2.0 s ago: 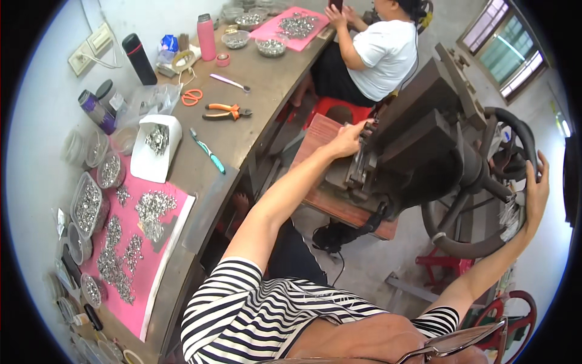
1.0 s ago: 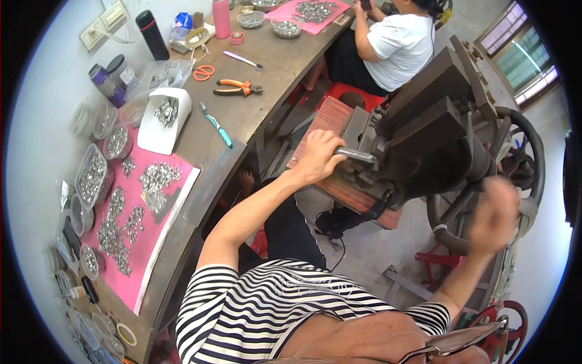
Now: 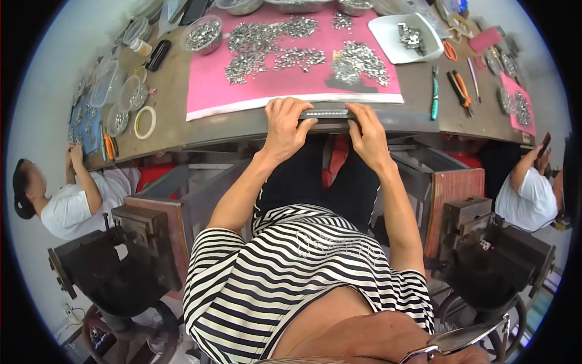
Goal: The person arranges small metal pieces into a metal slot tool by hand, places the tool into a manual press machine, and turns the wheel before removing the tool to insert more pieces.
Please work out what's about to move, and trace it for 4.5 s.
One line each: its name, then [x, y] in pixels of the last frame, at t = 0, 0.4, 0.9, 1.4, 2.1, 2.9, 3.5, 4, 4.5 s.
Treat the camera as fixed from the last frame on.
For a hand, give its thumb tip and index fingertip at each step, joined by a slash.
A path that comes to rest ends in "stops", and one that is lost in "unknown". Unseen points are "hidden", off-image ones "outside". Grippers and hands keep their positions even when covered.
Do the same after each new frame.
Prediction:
long dark metal slot tool: [326, 114] [324, 103] [311, 103] [294, 104] [299, 105] [290, 105] stops
left hand: [313, 121]/[310, 109] [311, 106]/[313, 96] [279, 121]/[275, 106] [284, 120]/[281, 112] [310, 113]/[303, 90] [357, 85]/[363, 78] [362, 80]/[361, 77] [357, 74]/[358, 72] [360, 78]/[360, 76]
right hand: [352, 123]/[349, 105] [338, 116]/[346, 93] [337, 111]/[346, 91] [338, 110]/[346, 94] [397, 56]/[396, 47] [384, 97]/[381, 88] [377, 86]/[374, 82] [366, 84]/[368, 81] [376, 87]/[378, 86]

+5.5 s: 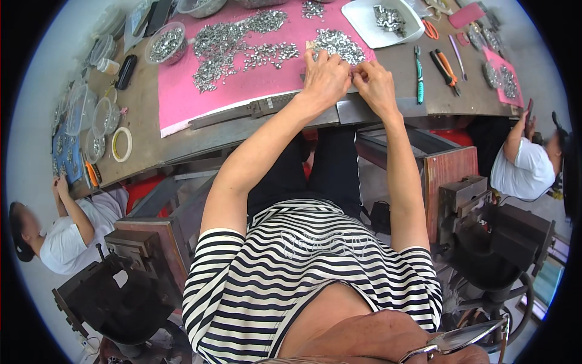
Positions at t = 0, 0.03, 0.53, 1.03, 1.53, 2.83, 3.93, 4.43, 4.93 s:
left hand: [346, 79]/[344, 72] [346, 79]/[344, 72] [316, 77]/[318, 74] [304, 96]/[303, 92] [307, 97]/[305, 91] [311, 96]/[309, 91] [344, 74]/[345, 71] stops
right hand: [356, 74]/[359, 73] [356, 74]/[359, 73] [357, 74]/[360, 73] [353, 72]/[356, 70] [319, 95]/[319, 91] [365, 79]/[363, 76] stops

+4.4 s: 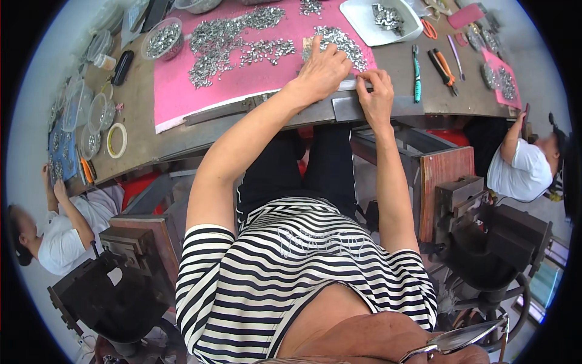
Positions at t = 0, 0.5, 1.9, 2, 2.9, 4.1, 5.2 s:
left hand: [339, 70]/[343, 66] [342, 70]/[343, 68] [297, 91]/[297, 86] [297, 89]/[297, 83] outside [258, 89]/[245, 68] [227, 78]/[224, 75]
right hand: [359, 79]/[362, 77] [361, 78]/[363, 76] [334, 96]/[323, 92] [338, 140]/[325, 138] [276, 317]/[263, 296] [275, 73]/[259, 64] [251, 61]/[246, 57]

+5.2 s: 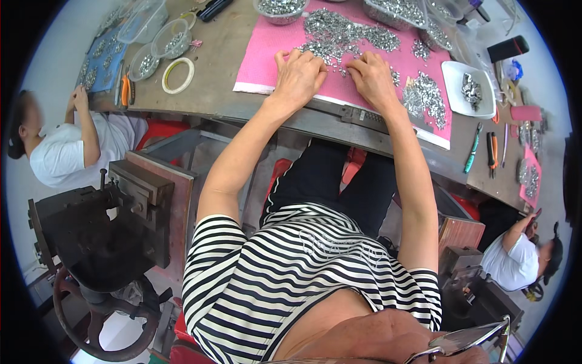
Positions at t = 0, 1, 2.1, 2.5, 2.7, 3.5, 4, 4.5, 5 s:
left hand: [324, 73]/[322, 69] [334, 84]/[334, 82] [340, 97]/[339, 79] [329, 79]/[327, 77] [333, 79]/[328, 75] [327, 81]/[326, 78] [323, 82]/[324, 79] [331, 83]/[330, 81] [331, 83]/[330, 81]
right hand: [352, 69]/[349, 64] [368, 84]/[369, 82] [376, 98]/[379, 97] [380, 97]/[381, 95] [374, 113]/[376, 109] [347, 80]/[344, 74] [343, 81]/[347, 77] [376, 118]/[381, 115] [375, 110]/[376, 106]

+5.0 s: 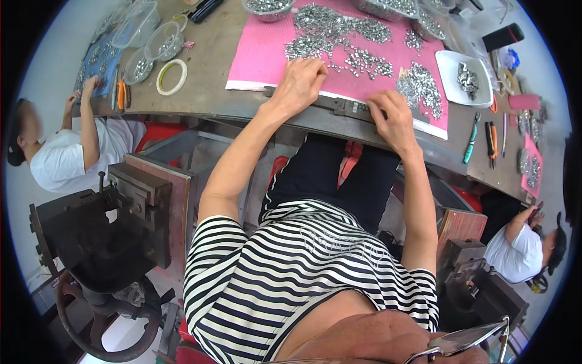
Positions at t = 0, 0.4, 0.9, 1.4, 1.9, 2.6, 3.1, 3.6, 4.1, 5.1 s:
left hand: [324, 77]/[323, 75] [319, 75]/[317, 72] [318, 75]/[317, 72] [318, 75]/[317, 73] [363, 108]/[363, 103] [333, 72]/[332, 70] [327, 67]/[322, 65] [322, 68]/[319, 65] [320, 67]/[318, 64] [372, 112]/[373, 107]
right hand: [369, 102]/[370, 98] [336, 63]/[337, 59] [355, 71]/[358, 70] [363, 87]/[363, 84] [380, 102]/[383, 98] [377, 114]/[378, 109] [350, 77]/[341, 64] [342, 68]/[340, 63] [363, 73]/[365, 70] [390, 114]/[390, 109]

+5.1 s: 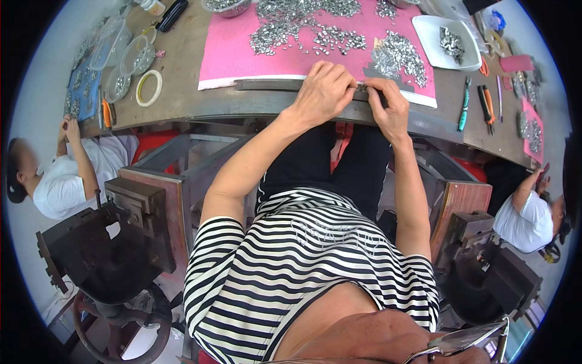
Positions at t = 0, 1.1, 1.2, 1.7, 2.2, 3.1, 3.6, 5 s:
left hand: [350, 88]/[350, 83] [314, 91]/[306, 78] [315, 97]/[306, 88] [315, 98]/[307, 90] [341, 68]/[329, 42] [323, 59]/[319, 56] [320, 56]/[317, 53] [334, 77]/[332, 73]
right hand: [370, 88]/[369, 83] [374, 100]/[385, 87] [373, 106]/[384, 93] [374, 106]/[385, 94] [350, 62]/[348, 43] [345, 63]/[351, 60] [355, 68]/[359, 66] [352, 82]/[355, 77]

